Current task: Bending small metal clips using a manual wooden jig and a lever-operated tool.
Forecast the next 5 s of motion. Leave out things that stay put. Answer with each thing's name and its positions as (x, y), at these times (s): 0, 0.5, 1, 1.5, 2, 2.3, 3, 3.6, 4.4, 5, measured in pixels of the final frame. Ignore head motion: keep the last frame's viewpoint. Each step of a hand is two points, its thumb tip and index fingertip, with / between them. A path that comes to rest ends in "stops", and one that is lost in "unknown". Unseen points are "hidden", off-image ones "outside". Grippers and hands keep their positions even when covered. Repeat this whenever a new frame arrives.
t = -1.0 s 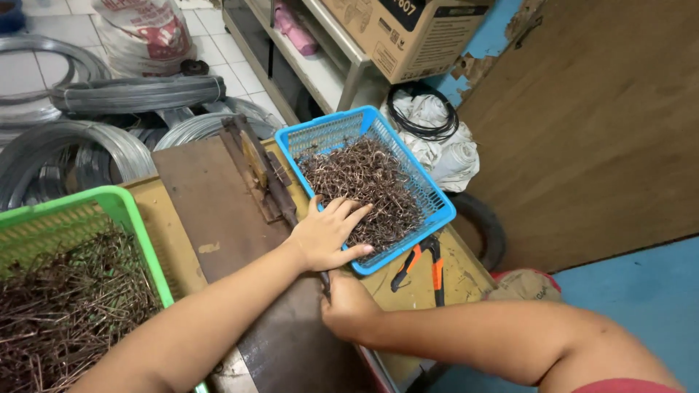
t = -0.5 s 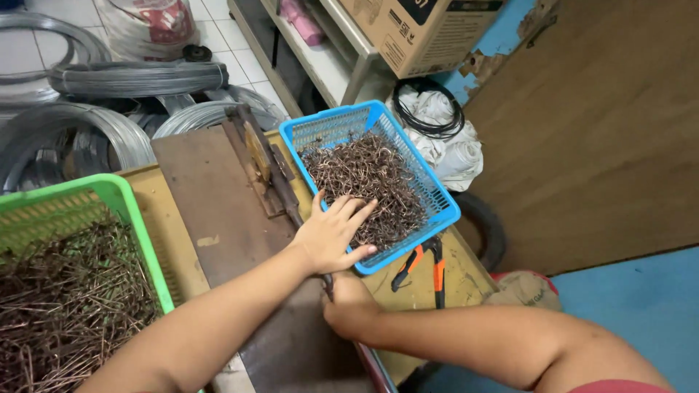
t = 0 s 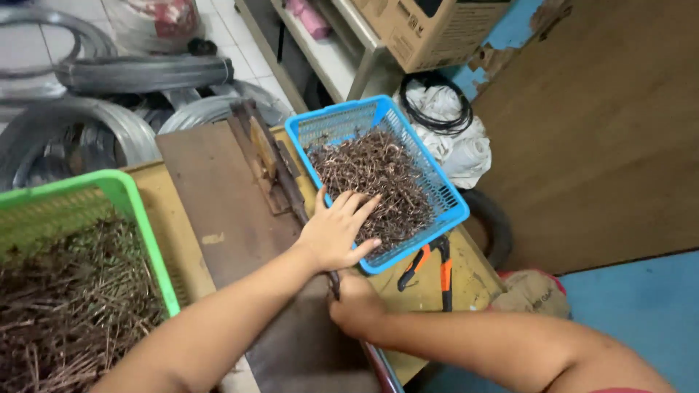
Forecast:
long steel lever handle: (332, 275) (330, 273) (325, 273) (329, 271) (338, 263) (341, 263) (327, 275) stops
thin copper-colored wire clip: hidden hidden hidden (249, 178) (257, 182) (261, 187) (252, 150) hidden hidden hidden
left hand: (380, 242)/(378, 195) (370, 232)/(365, 196) (249, 177)/(237, 170) (247, 178)/(243, 175) (248, 185)/(247, 180) (251, 193)/(252, 187) (235, 162)/(233, 160) (130, 210)/(120, 182) (149, 318)/(134, 301) (111, 307)/(116, 300)
right hand: (332, 291)/(321, 270) (329, 289)/(326, 273) (322, 299)/(331, 266) (310, 305)/(324, 243) (324, 283)/(333, 222) (327, 283)/(337, 226) (323, 295)/(332, 253) (321, 296)/(330, 245) (322, 298)/(321, 252) (321, 298)/(322, 251)

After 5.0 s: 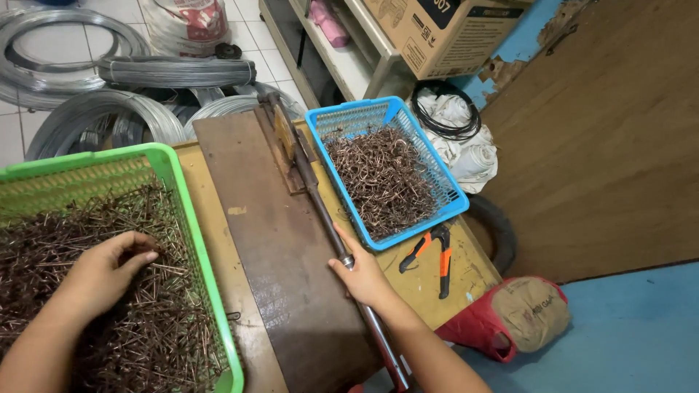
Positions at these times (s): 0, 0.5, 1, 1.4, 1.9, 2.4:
long steel lever handle: (337, 245) (338, 245) (339, 244) (338, 244) (350, 241) (360, 224)
thin copper-colored wire clip: hidden hidden hidden (136, 221) (214, 191) (270, 169)
left hand: (153, 255)/(156, 251) (149, 254)/(147, 235) (109, 223)/(120, 218) (129, 229)/(133, 221) (238, 188)/(231, 184) (269, 165)/(267, 170)
right hand: (331, 262)/(334, 222) (331, 263)/(333, 223) (331, 260)/(334, 221) (332, 259)/(333, 221) (343, 267)/(342, 217) (355, 246)/(349, 193)

